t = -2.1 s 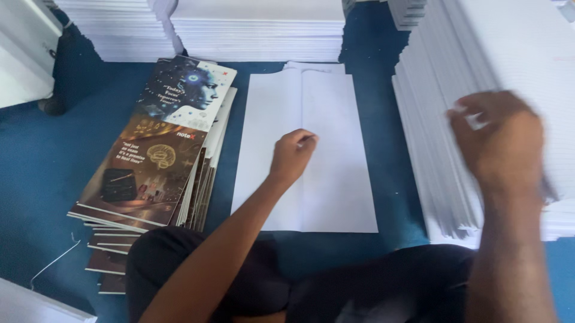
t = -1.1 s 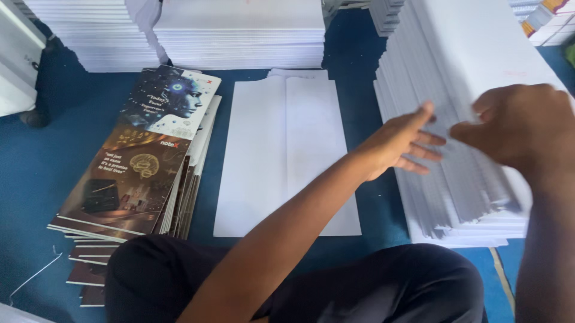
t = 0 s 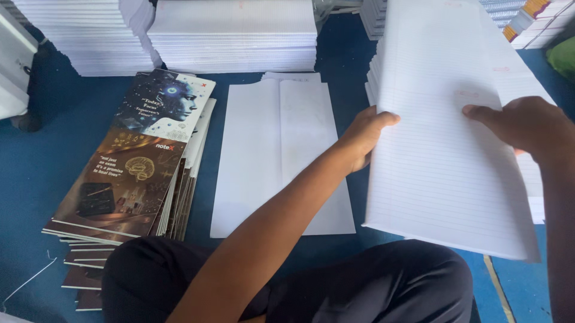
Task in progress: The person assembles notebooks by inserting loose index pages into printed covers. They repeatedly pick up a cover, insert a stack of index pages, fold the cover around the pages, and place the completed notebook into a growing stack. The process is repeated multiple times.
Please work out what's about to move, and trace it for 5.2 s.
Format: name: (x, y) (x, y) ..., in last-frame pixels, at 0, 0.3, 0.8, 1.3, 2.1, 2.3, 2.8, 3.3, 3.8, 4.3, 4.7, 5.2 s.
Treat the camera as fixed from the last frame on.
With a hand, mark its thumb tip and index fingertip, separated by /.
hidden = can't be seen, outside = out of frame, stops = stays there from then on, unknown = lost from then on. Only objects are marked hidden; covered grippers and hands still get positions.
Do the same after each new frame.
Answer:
folded bundle of lined pages: (445, 121) (430, 125) (409, 122) (340, 136) (323, 141) (321, 145) (314, 147) (314, 150) (321, 148) (316, 151) (316, 151) (327, 166)
white index sheet: (281, 156) (281, 156) (281, 156) (281, 156) (257, 162) (258, 162) (256, 161) (253, 155) (278, 143) (270, 149) (257, 148) (290, 154)
left hand: (396, 118)/(395, 114) (382, 117)/(383, 112) (357, 127)/(362, 120) (298, 148)/(302, 153) (239, 197)/(214, 180) (231, 195)/(216, 177) (234, 182)/(228, 191) (242, 169)/(243, 168) (289, 151)/(293, 157) (268, 160)/(267, 159) (253, 150)/(257, 156) (273, 167)/(264, 168)
right hand: (469, 115)/(503, 134) (455, 118)/(491, 124) (435, 100)/(447, 95) (357, 131)/(359, 114) (338, 142)/(344, 127) (337, 145)/(344, 130) (330, 145)/(333, 132) (329, 148)/(334, 135) (327, 148)/(331, 132) (329, 148)/(334, 133) (332, 148)/(338, 133) (323, 155)/(329, 140)

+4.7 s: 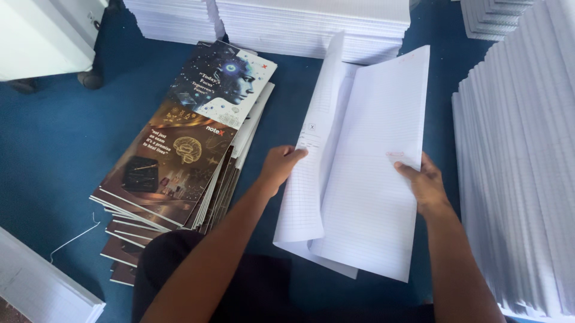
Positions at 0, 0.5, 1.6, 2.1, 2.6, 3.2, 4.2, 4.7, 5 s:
folded bundle of lined pages: (375, 165) (385, 184) hidden hidden (392, 140) (391, 135) hidden hidden hidden
white index sheet: (313, 153) (346, 163) (355, 168) (350, 167) (348, 166) (347, 162) (349, 163) stops
left hand: (304, 150)/(305, 156) (320, 171)/(308, 169) (314, 158)/(316, 161) (306, 148)/(313, 150) (311, 151)/(317, 149) (309, 145)/(315, 142) (310, 143)/(319, 142) (309, 146)/(318, 149) (311, 145)/(319, 148)
right hand: (396, 166)/(404, 149) (382, 170)/(390, 154) (379, 168)/(387, 153) (377, 168)/(384, 151) (377, 166)/(385, 149) (375, 168)/(384, 150) stops

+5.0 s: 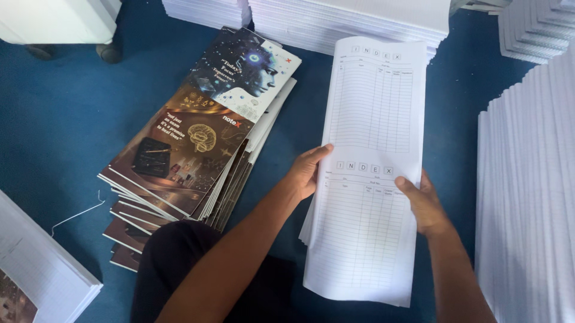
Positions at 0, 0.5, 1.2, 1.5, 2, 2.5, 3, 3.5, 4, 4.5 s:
white index sheet: (371, 172) (367, 175) (378, 168) (376, 167) (376, 172) (369, 183) stops
left hand: (332, 145)/(338, 149) (346, 158)/(347, 158) (355, 155)/(359, 150) (354, 152)/(356, 148) (339, 158)/(345, 166) (337, 186)/(338, 188) (325, 179)/(321, 188) (245, 151)/(236, 134) (240, 140)/(237, 138) (242, 124)/(242, 127)
right hand: (392, 178)/(404, 162) (383, 183)/(398, 163) (430, 163)/(407, 162) (400, 168)/(402, 162) (401, 173)/(405, 168) (391, 186)/(397, 183) (389, 188)/(393, 182) stops

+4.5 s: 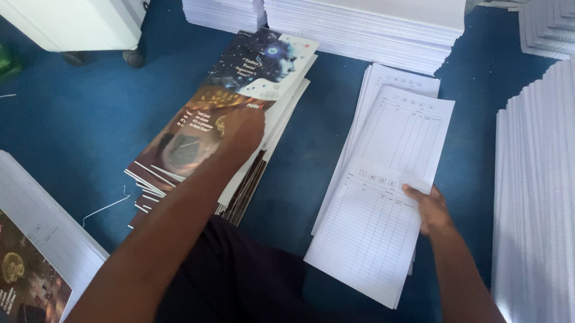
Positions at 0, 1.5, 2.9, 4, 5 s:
white index sheet: (383, 183) (385, 182) (419, 171) (432, 137) hidden
printed noteX notebook cover: (232, 103) (252, 108) (344, 153) (367, 164) (379, 161)
left hand: (258, 123)/(257, 126) (274, 141)/(276, 111) (356, 174)/(371, 148) (324, 149)/(329, 156) (330, 146)/(339, 148)
right hand: (403, 187)/(409, 181) (405, 186)/(412, 179) (447, 173)/(457, 162) (404, 180)/(409, 166) (406, 176)/(412, 163)

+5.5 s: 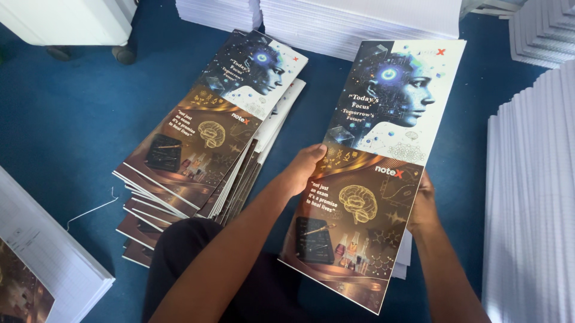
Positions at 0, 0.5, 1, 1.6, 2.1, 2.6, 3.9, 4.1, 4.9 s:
printed noteX notebook cover: (371, 161) (369, 163) (374, 159) (371, 163) (374, 160) (372, 138) (108, 105) (40, 122) outside
left hand: (323, 145)/(333, 149) (323, 148)/(332, 151) (328, 146)/(338, 150) (339, 156)/(341, 150) (346, 153)/(346, 143) (336, 136)/(334, 127) (54, 108)/(57, 100) outside outside
right hand: (402, 175)/(405, 162) (404, 175)/(405, 164) (399, 178)/(400, 168) (401, 180)/(399, 171) (418, 166)/(412, 159) (407, 152)/(410, 137) (171, 151)/(172, 118) (116, 163)/(120, 133) (39, 270)/(28, 242)

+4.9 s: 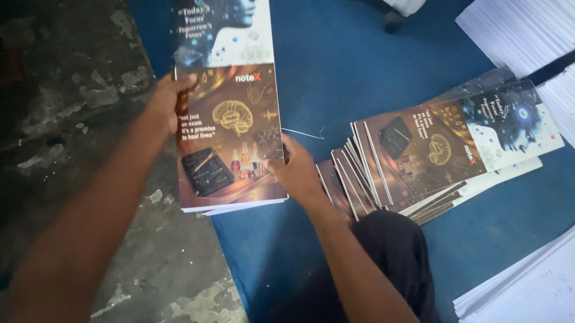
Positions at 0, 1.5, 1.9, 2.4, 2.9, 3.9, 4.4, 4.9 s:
printed noteX notebook cover: (225, 76) (232, 101) (232, 97) (234, 101) (235, 102) (235, 100) (240, 105) (248, 104)
left hand: (194, 77)/(193, 74) (210, 109)/(205, 112) (214, 130)/(191, 118) (214, 137)/(193, 117) (218, 136)/(198, 115) (256, 127)/(257, 120) (263, 138)/(261, 126) (318, 116)/(318, 101)
right hand: (268, 162)/(271, 136) (275, 168)/(285, 146) (274, 168)/(284, 142) (275, 172)/(281, 142) (277, 173)/(282, 142) (407, 143)/(409, 126) (433, 162)/(435, 144) (470, 180)/(473, 164)

